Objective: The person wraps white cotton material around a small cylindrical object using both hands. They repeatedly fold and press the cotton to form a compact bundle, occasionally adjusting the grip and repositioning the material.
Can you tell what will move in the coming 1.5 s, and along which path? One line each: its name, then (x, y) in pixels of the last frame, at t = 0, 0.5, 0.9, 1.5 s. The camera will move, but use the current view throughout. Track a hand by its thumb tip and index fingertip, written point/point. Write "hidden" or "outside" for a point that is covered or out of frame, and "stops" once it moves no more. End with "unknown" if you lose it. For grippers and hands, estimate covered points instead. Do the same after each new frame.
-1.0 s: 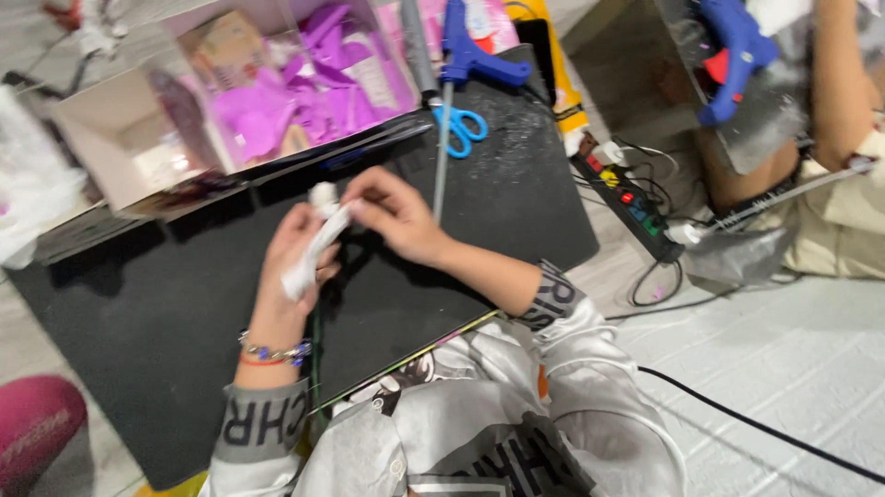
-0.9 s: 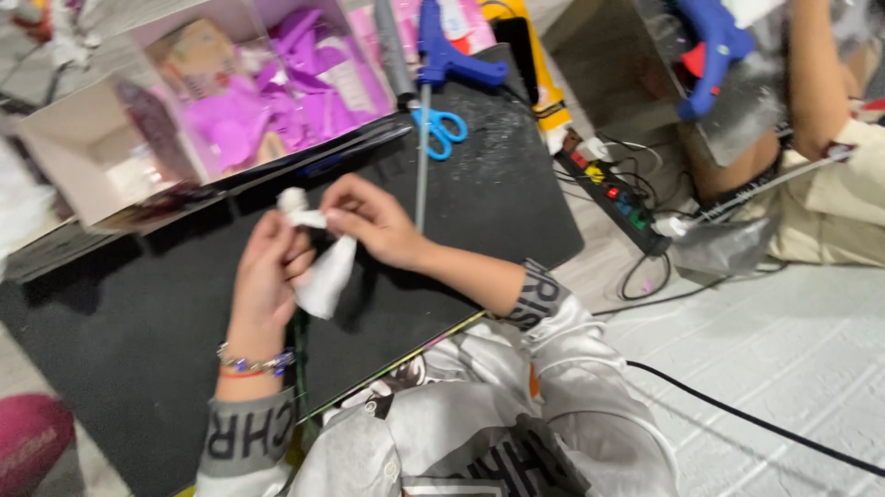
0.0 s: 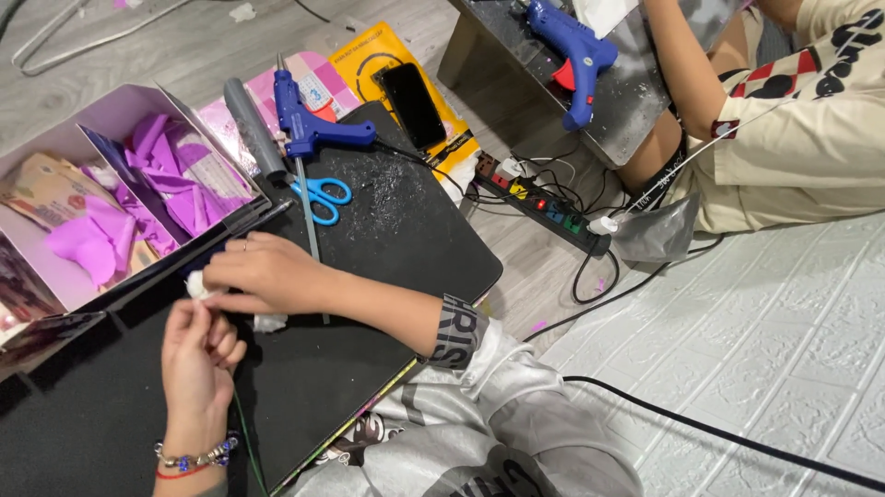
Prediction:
green wire stem with white cotton wrap: (201, 289) (183, 302) stops
left hand: (197, 301)/(203, 319) (182, 313)/(195, 333) stops
right hand: (205, 303)/(221, 287) (195, 311)/(215, 301) (194, 314)/(207, 303) (197, 323)/(214, 312)

